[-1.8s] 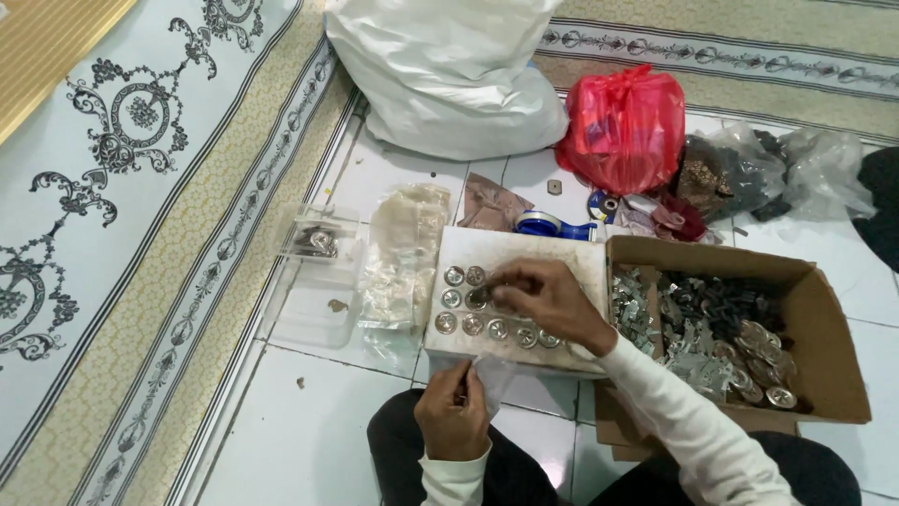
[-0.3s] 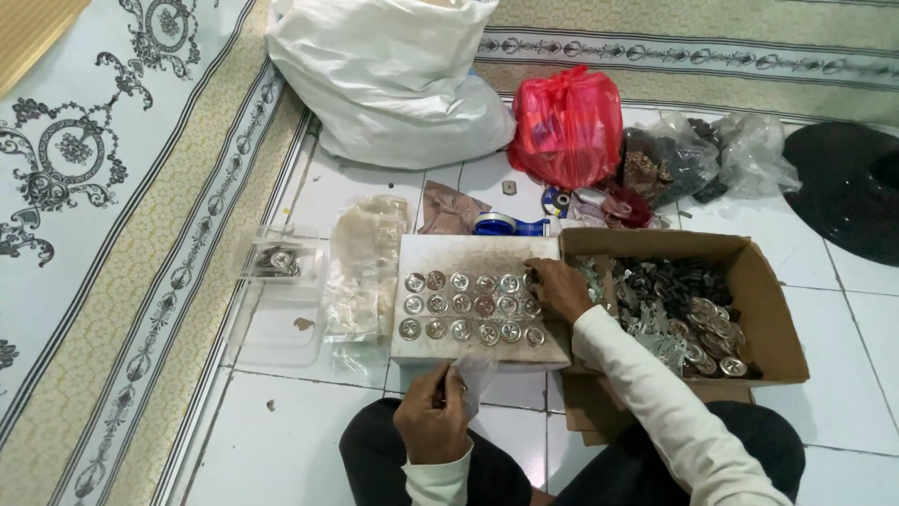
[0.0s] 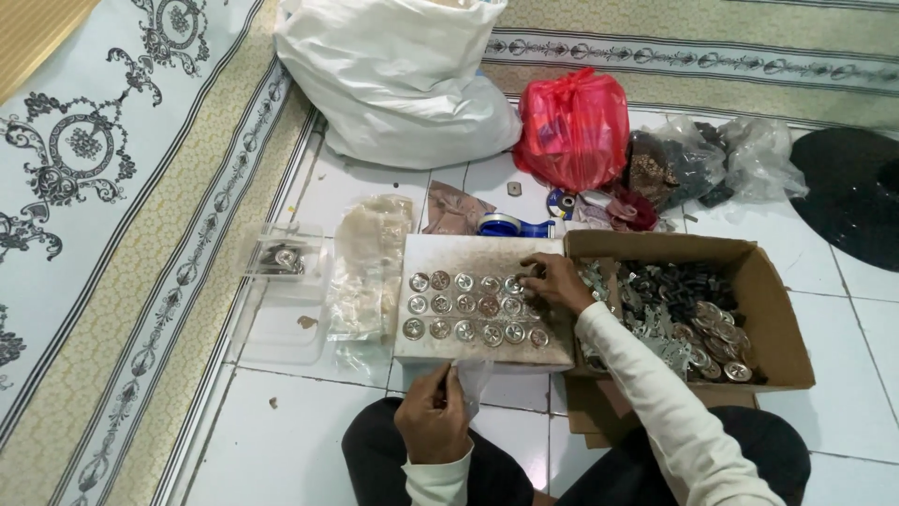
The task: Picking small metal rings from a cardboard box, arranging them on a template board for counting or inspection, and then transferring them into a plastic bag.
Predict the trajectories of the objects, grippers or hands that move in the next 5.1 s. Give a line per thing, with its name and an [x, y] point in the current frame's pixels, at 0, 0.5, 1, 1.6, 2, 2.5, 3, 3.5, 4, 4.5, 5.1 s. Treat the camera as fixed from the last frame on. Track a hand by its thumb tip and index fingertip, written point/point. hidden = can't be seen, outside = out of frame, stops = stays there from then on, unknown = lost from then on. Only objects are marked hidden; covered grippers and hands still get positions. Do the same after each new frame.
small clear plastic bag: [472, 379] [473, 379] [477, 387] [466, 380] [463, 379] [462, 378] [472, 391] [469, 380] [450, 381] [449, 371] [471, 390]
left hand: [455, 372]/[450, 364] [455, 369]/[452, 361] [460, 366]/[458, 360] [445, 372]/[441, 362] [443, 368]/[438, 359] [439, 367]/[436, 360] [453, 366]/[451, 359] [446, 366]/[445, 361] [434, 374]/[430, 365] [428, 370]/[427, 363] [451, 366]/[448, 358]
right hand: [521, 283]/[520, 265] [515, 286]/[523, 280] [479, 375]/[477, 363] [491, 288]/[493, 276] [474, 284]/[470, 258] [470, 289]/[473, 279] [476, 371]/[482, 365] [460, 287]/[455, 277] [447, 277]/[449, 269] [425, 283]/[432, 275] [472, 376]/[477, 362]

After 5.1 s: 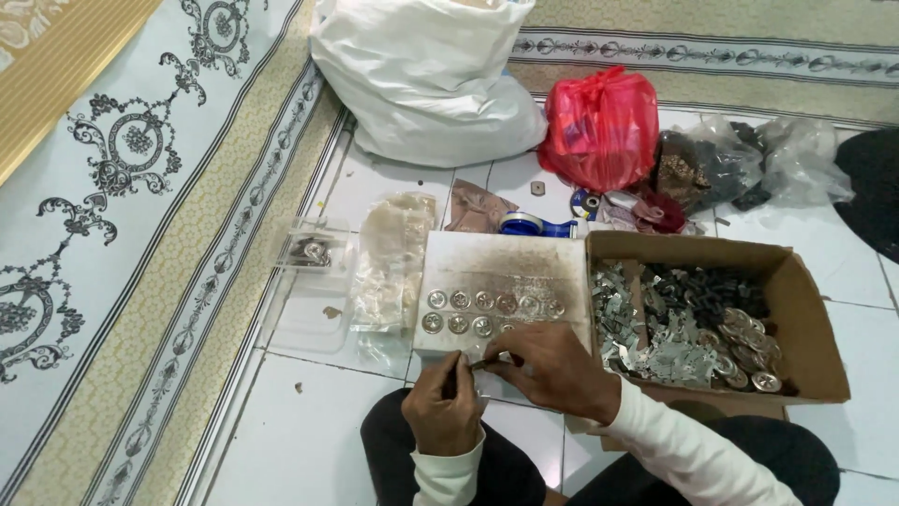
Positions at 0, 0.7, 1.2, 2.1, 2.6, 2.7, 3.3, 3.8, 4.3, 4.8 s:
small clear plastic bag: [482, 384] [482, 370] [497, 370] [492, 380] [493, 374] [492, 374] [494, 371] [493, 375] [473, 377] [467, 375]
left hand: [462, 359]/[460, 352] [462, 358]/[460, 353] [471, 356]/[471, 353] [469, 363]/[467, 360] [469, 362]/[466, 358] [469, 360]/[466, 358] [472, 354]/[469, 351] [468, 354]/[467, 351] [446, 357]/[445, 355] [441, 359]/[439, 359]
right hand: [482, 369]/[488, 356] [554, 319]/[543, 297] [553, 316]/[551, 294] [536, 313]/[534, 286] [521, 312]/[526, 292] [521, 314]/[529, 292] [538, 341]/[528, 321] [523, 301]/[522, 293] [501, 309]/[506, 296] [505, 307]/[507, 298]

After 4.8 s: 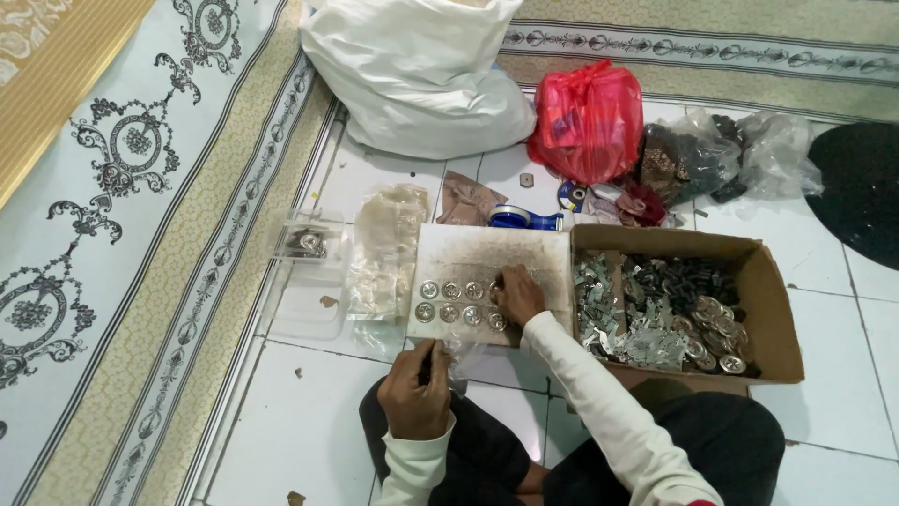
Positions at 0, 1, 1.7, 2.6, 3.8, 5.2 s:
small clear plastic bag: [462, 358] [458, 363] [455, 363] [453, 360] [442, 359] [466, 366]
right hand: [497, 293]/[499, 284] [474, 301]/[468, 277] [477, 291]/[474, 280] [474, 295]/[462, 279] [455, 291]/[460, 279] [465, 358]/[459, 340]

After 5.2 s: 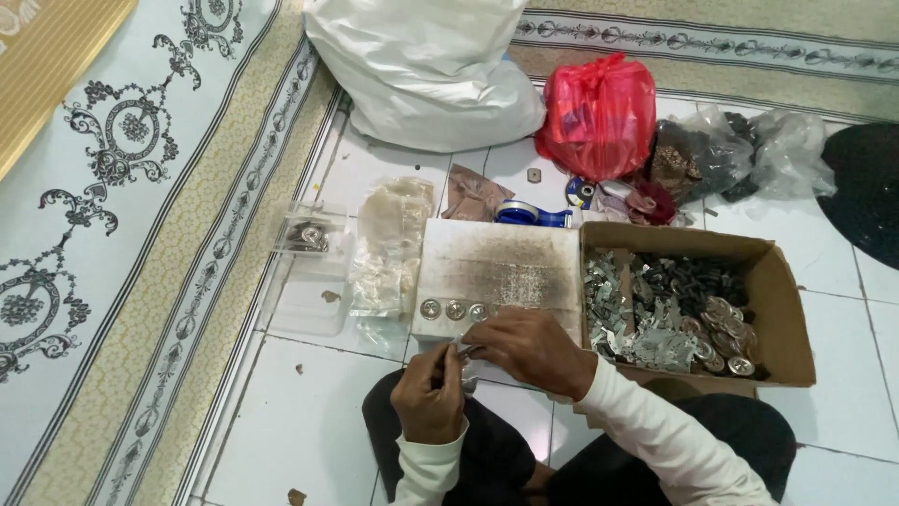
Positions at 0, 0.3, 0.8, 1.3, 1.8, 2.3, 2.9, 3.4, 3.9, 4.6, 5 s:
silver metal ring: [479, 312] [479, 312] [479, 312] [479, 312] [479, 312] [479, 312] [479, 312] [482, 309] [492, 344] hidden hidden
left hand: [450, 347]/[450, 346] [459, 350]/[459, 348] [462, 352]/[458, 349] [460, 353]/[457, 349] [464, 350]/[462, 348] [466, 350]/[464, 348] [454, 354]/[450, 354] [446, 356]/[446, 354] [454, 352]/[454, 352] [437, 360]/[434, 358] [432, 363]/[429, 361]
right hand: [468, 359]/[463, 341] [550, 292]/[549, 273] [539, 325]/[544, 304] [518, 323]/[521, 300] [524, 327]/[523, 311] [507, 322]/[505, 311] [488, 320]/[495, 304] [477, 315]/[489, 305] [496, 346]/[489, 327] [448, 317]/[456, 291] [437, 318]/[440, 290]

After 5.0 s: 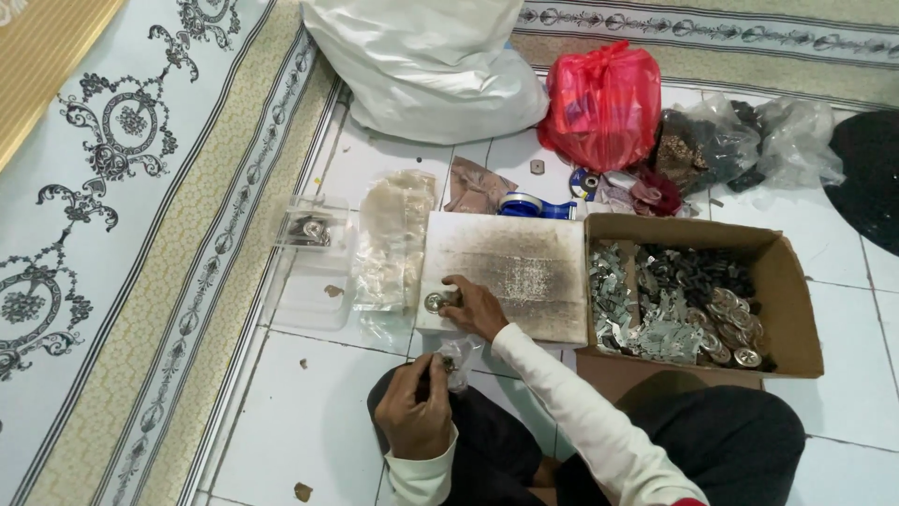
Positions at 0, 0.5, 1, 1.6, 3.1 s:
small clear plastic bag: [458, 363] [456, 362] [475, 373] [515, 377] [530, 269]
silver metal ring: [434, 302] [453, 294] hidden hidden hidden
left hand: [437, 357]/[434, 355] [435, 357]/[432, 355] [460, 355]/[456, 355] [494, 328]/[482, 309] [498, 221]/[502, 219]
right hand: [440, 312]/[443, 283] [448, 300]/[455, 292] [479, 371]/[474, 357] [531, 361]/[537, 353] [562, 236]/[555, 212]

